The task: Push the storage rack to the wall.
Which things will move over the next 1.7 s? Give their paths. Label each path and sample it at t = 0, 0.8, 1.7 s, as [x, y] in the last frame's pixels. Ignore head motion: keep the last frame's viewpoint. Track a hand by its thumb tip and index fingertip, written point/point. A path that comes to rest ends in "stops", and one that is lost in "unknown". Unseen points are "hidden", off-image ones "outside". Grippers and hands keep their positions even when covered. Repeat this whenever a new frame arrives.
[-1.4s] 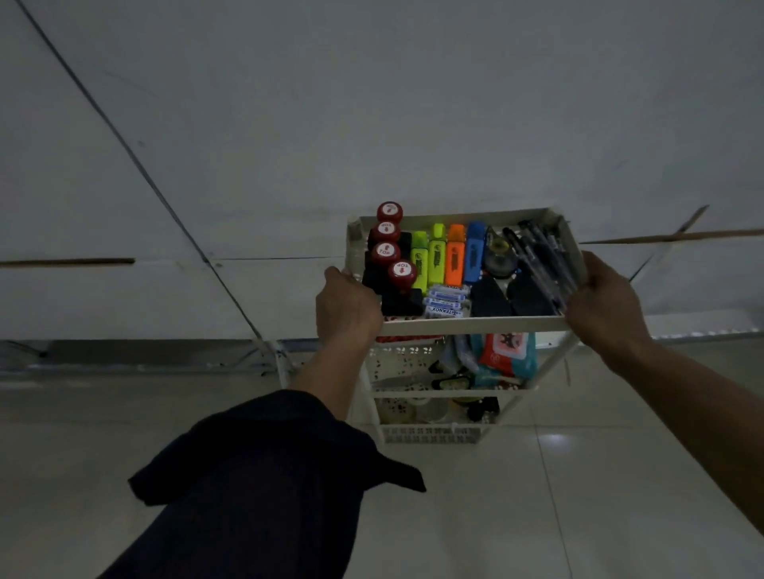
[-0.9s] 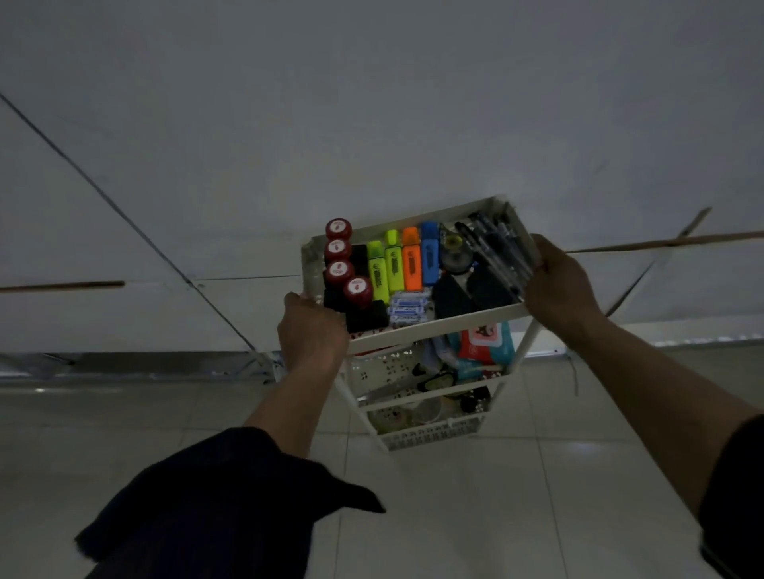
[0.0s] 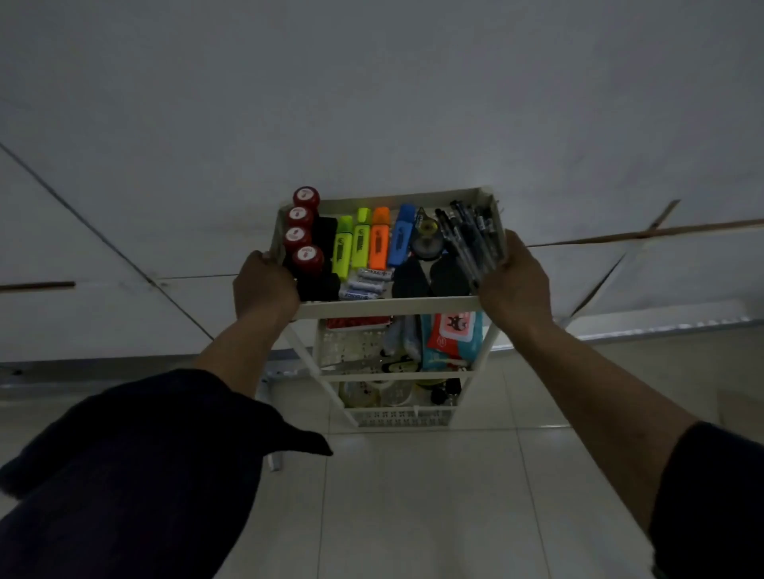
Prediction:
left hand: [269, 265]/[276, 269] [277, 263]/[279, 263] [288, 359]/[287, 342]
right hand: [472, 254]/[482, 246] [486, 237]/[488, 229] [525, 317]/[521, 289]

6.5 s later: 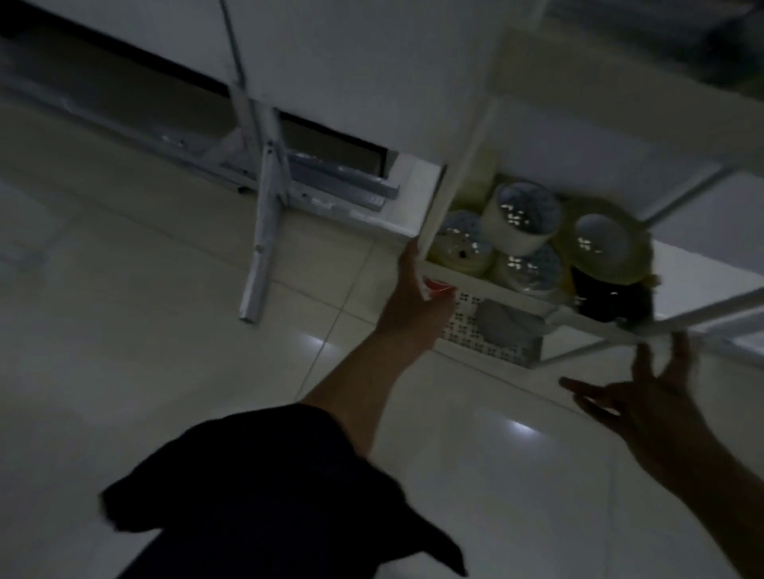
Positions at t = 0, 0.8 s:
white tiered storage rack: [591, 155] [634, 127]
left hand: [455, 293]/[421, 235] [424, 276]/[440, 249]
right hand: [597, 378]/[664, 315] [631, 412]/[684, 325]

